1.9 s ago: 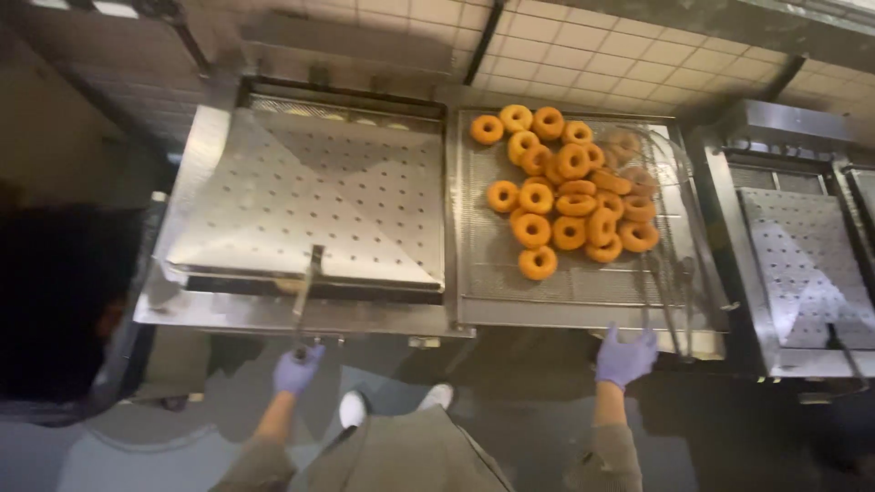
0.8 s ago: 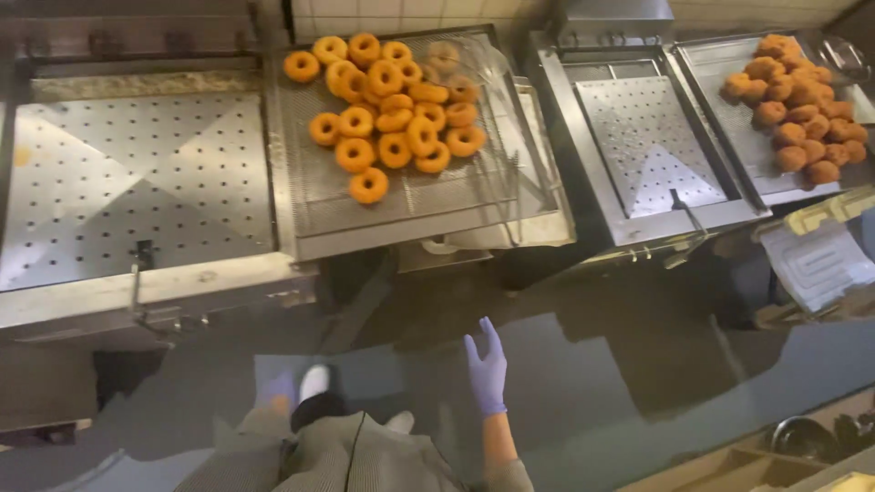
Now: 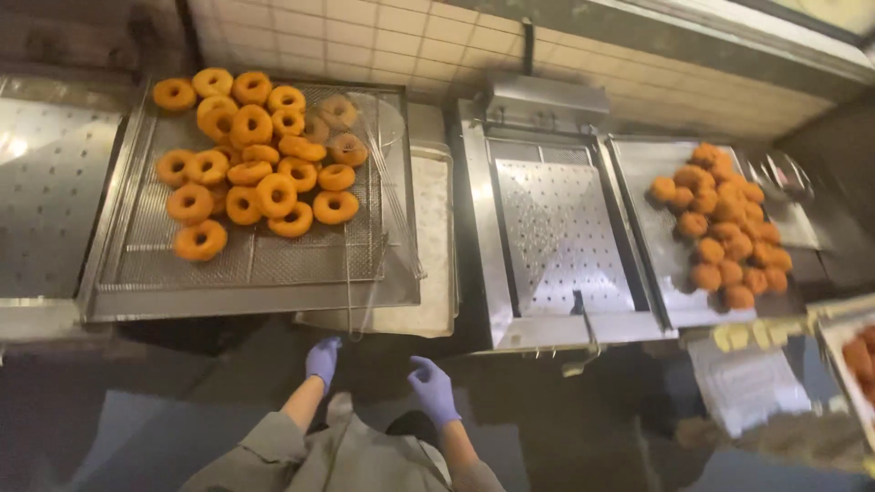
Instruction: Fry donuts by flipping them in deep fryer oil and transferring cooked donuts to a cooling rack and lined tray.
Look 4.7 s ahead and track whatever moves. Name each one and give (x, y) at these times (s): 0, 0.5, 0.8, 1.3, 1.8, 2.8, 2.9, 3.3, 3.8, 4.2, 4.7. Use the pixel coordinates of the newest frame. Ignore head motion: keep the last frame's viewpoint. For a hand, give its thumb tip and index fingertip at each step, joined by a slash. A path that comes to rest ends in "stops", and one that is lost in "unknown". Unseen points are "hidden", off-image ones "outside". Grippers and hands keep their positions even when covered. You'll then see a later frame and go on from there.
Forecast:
white parchment sheet: hidden hidden hidden hidden hidden outside outside outside (387, 357) (400, 318) (420, 306)
left hand: (337, 336)/(342, 338) outside outside outside outside outside outside outside (320, 370)/(311, 363) (334, 342)/(325, 363) (315, 347)/(310, 352)
right hand: (411, 378)/(415, 359) (397, 397)/(381, 394) outside outside outside outside outside (474, 412)/(468, 407) (415, 278)/(411, 279) (419, 234)/(419, 231) (418, 197)/(420, 200)

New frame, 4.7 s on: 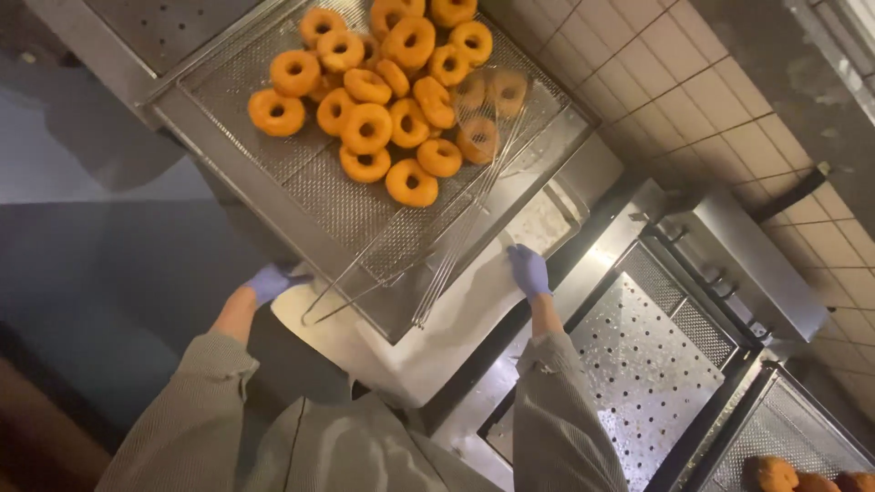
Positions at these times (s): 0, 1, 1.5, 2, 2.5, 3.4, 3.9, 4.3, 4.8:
white parchment sheet: (417, 342) (462, 299) (334, 315) (119, 362) (37, 302) (119, 219) (68, 257) (111, 256) (99, 264)
metal baking tray: (533, 239) (491, 281) (411, 344) (117, 437) (46, 373) (148, 255) (88, 261) (117, 258) (102, 263)
left hand: (308, 287)/(306, 284) (336, 306)/(319, 300) (275, 353)/(278, 346) outside outside outside/(29, 330) outside outside outside
right hand: (510, 249)/(510, 251) (545, 200)/(552, 203) (501, 268)/(509, 269) (306, 364)/(320, 363) (249, 261)/(271, 253) (44, 356)/(48, 347) outside (259, 201)/(284, 181) (281, 189)/(295, 190)

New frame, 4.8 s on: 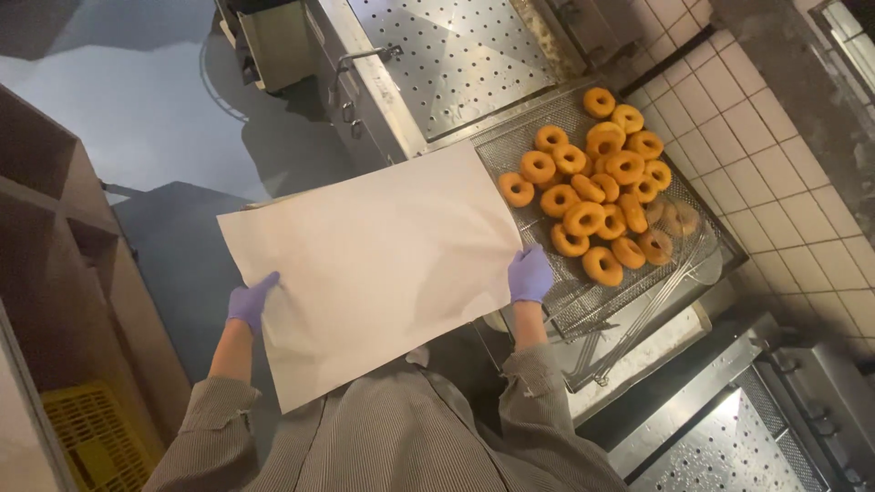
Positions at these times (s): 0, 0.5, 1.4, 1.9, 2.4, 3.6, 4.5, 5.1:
white parchment sheet: (376, 271) (383, 274) (372, 266) (352, 262) (350, 259) (360, 277) (349, 271) (343, 270)
metal baking tray: (383, 271) (382, 273) (370, 266) (352, 262) (350, 259) (360, 277) (349, 271) (343, 270)
metal tongs: (567, 335) (567, 335) (567, 335) (580, 341) (585, 309) (542, 211) (525, 227) (513, 272)
golden ring donut: (603, 267) (603, 267) (603, 267) (603, 267) (603, 267) (455, 170) stops
golden ring donut: (515, 189) (515, 189) (515, 189) (515, 189) (515, 189) (515, 189) (466, 197) (463, 197)
golden ring donut: (537, 167) (537, 167) (537, 167) (537, 167) (537, 167) (537, 167) (516, 190) (487, 229)
left hand: (276, 273)/(273, 284) (279, 277)/(268, 292) (259, 271)/(247, 297) (257, 272)/(238, 286) (251, 263)/(229, 289) (252, 267)/(231, 293) (248, 262)/(225, 292) (253, 268)/(227, 294)
right hand: (519, 252)/(527, 255) (452, 272)/(464, 246) (470, 284)/(494, 263) (535, 338)/(591, 350) (576, 326)/(567, 329) (543, 227)/(537, 237) (530, 249)/(516, 252) (534, 309)/(522, 323)

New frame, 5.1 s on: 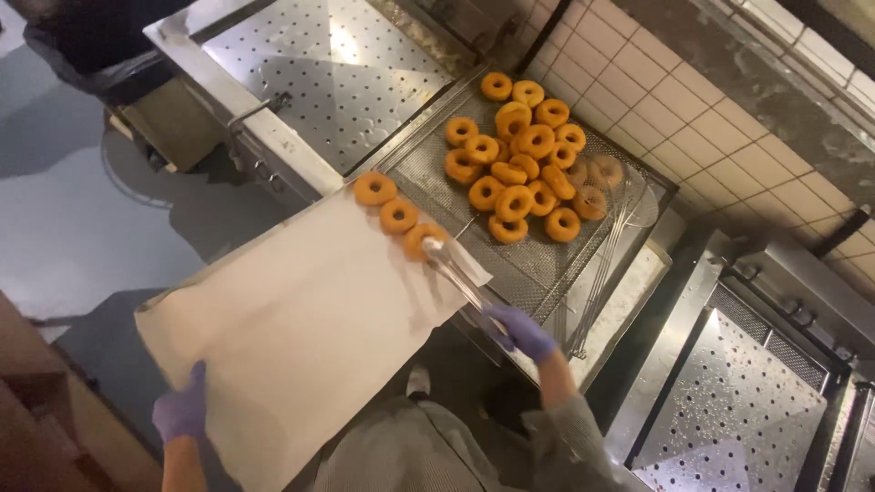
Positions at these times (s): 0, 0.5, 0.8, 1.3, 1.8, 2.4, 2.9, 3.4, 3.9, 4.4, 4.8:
metal tongs: (458, 277) (531, 243) (524, 245) (505, 251) (517, 302) (458, 297) (531, 267) (374, 249) (434, 236) (484, 239) (400, 266)
golden ring donut: (514, 204) (514, 204) (492, 205) (496, 207) (453, 270) (458, 273) stops
golden ring donut: (507, 228) (507, 228) (507, 228) (507, 228) (507, 228) (507, 228) (513, 225) (335, 216) (342, 208) stops
golden ring donut: (487, 194) (487, 194) (487, 194) (487, 194) (487, 194) (487, 194) (487, 194) (487, 194) (487, 194) (458, 206) (359, 242)
left hand: (201, 361)/(184, 396) (199, 360)/(180, 390) (202, 361)/(183, 383) (197, 356)/(178, 392) (195, 360)/(174, 394) (193, 362)/(175, 403) (196, 359)/(179, 395) (203, 361)/(188, 393) (202, 363)/(184, 394) (203, 364)/(185, 400) (209, 371)/(196, 379)
right hand: (489, 307)/(483, 324) (542, 273)/(529, 277) (538, 272)/(535, 285) (518, 277)/(513, 287) (544, 339)/(539, 338) (479, 329)/(482, 332) (539, 293)/(532, 299) (393, 275)/(386, 276) (453, 273)/(440, 274) (497, 268)/(495, 278) (427, 293)/(420, 303)

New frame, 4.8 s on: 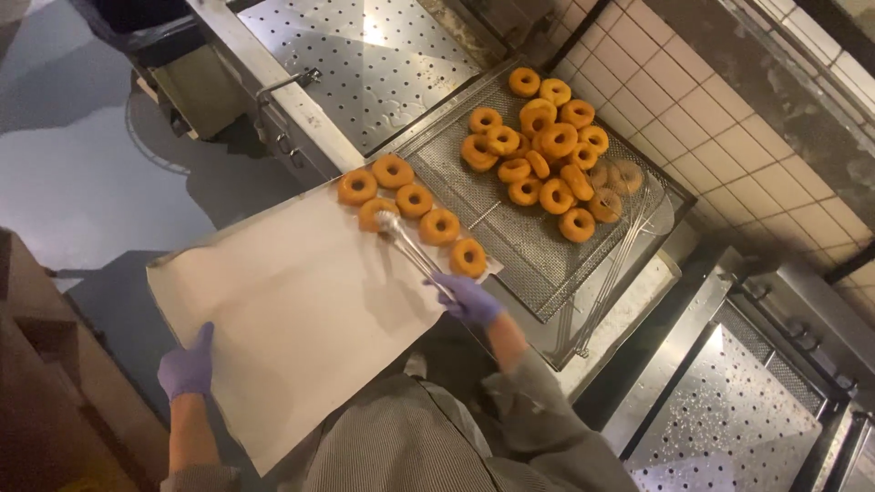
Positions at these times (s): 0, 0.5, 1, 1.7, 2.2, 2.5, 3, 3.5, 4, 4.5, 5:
white parchment sheet: (314, 303) (311, 305) (315, 308) (302, 301) (300, 301) (296, 300) (301, 302) (316, 298) (318, 301) (318, 320) (324, 306)
metal baking tray: (314, 303) (311, 305) (315, 308) (302, 301) (300, 301) (296, 300) (301, 302) (316, 298) (318, 301) (318, 320) (324, 306)
metal tongs: (410, 249) (504, 198) (431, 288) (526, 223) (471, 311) (498, 280) (557, 243) (424, 264) (420, 229) (487, 187) (420, 270)
golden ring donut: (514, 169) (514, 169) (409, 249) stops
golden ring donut: (525, 190) (525, 190) (525, 190) (525, 188) (438, 268) (432, 275) (431, 279) (428, 279) (424, 283) (434, 286) (432, 276)
golden ring donut: (556, 195) (556, 195) (556, 195) (556, 195) (556, 195) (556, 195) (552, 202) (370, 215) (320, 211) (328, 211) (321, 205)
large golden ring donut: (479, 153) (479, 153) (479, 153) (479, 153) (479, 153) (479, 153) (479, 153) (479, 153) (479, 153) (485, 154) (377, 219)
left hand: (215, 333)/(201, 339) (206, 328)/(187, 360) (209, 328)/(188, 361) (202, 324)/(184, 356) (203, 325)/(182, 364) (200, 328)/(176, 364) (205, 325)/(181, 360) (206, 325)/(196, 355) (213, 336)/(201, 345) (211, 360)/(210, 344) (210, 330)/(193, 363)
right hand: (434, 277)/(426, 287) (506, 217)/(501, 228) (468, 314)/(453, 322) (531, 247)/(519, 251) (508, 345)/(505, 357) (520, 324)/(517, 324) (556, 271)/(553, 277) (452, 305)/(441, 305) (423, 272)/(416, 269) (493, 205)/(490, 213) (461, 307)/(455, 316)

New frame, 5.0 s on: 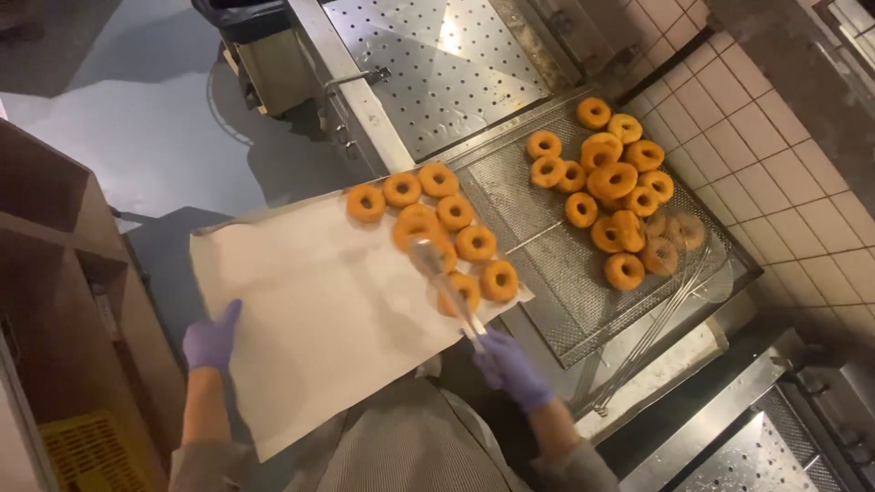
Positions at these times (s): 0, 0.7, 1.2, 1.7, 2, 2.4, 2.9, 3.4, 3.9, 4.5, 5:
white parchment sheet: (349, 301) (339, 297) (337, 310) (339, 297) (334, 299) (339, 299) (333, 293) (324, 293) (324, 300) (353, 298) (344, 306)
metal baking tray: (349, 301) (339, 297) (337, 310) (339, 297) (334, 299) (339, 299) (333, 293) (324, 293) (324, 300) (353, 298) (344, 306)
metal tongs: (448, 290) (475, 244) (539, 208) (436, 311) (544, 271) (579, 253) (454, 368) (503, 336) (622, 315) (345, 264) (558, 210)
large golden ring donut: (416, 230) (381, 239) (379, 245) (379, 238) (378, 240) (379, 244) (379, 241) (375, 239) (376, 242) stops
golden ring donut: (548, 171) (548, 171) (540, 172) (400, 274) (405, 278) (405, 282) (405, 280) (404, 276) (405, 279) stops
golden ring donut: (581, 209) (581, 209) (581, 209) (581, 209) (581, 209) (582, 215) (428, 319) (432, 311) (433, 314) (443, 307) (441, 315)
golden ring donut: (623, 271) (623, 271) (623, 271) (623, 271) (623, 271) (623, 271) (623, 271) (623, 271) (632, 276) (314, 221) (328, 223)
left hand: (239, 302)/(217, 330) (240, 304)/(217, 332) (234, 308)/(216, 340) (237, 305)/(215, 336) (239, 302)/(215, 333) (237, 311)/(212, 336) (237, 308)/(216, 338) (232, 306)/(210, 337) (234, 326)/(230, 315) (246, 306)/(235, 328) (248, 317)/(226, 346)
right hand: (483, 337)/(475, 345) (495, 286)/(485, 287) (541, 236)/(536, 243) (466, 344)/(465, 359) (567, 312)/(550, 313) (582, 280)/(569, 282) (496, 402)/(489, 418) (539, 393)/(535, 376) (614, 341)/(601, 346) (361, 286)/(354, 299) (555, 220)/(545, 230)

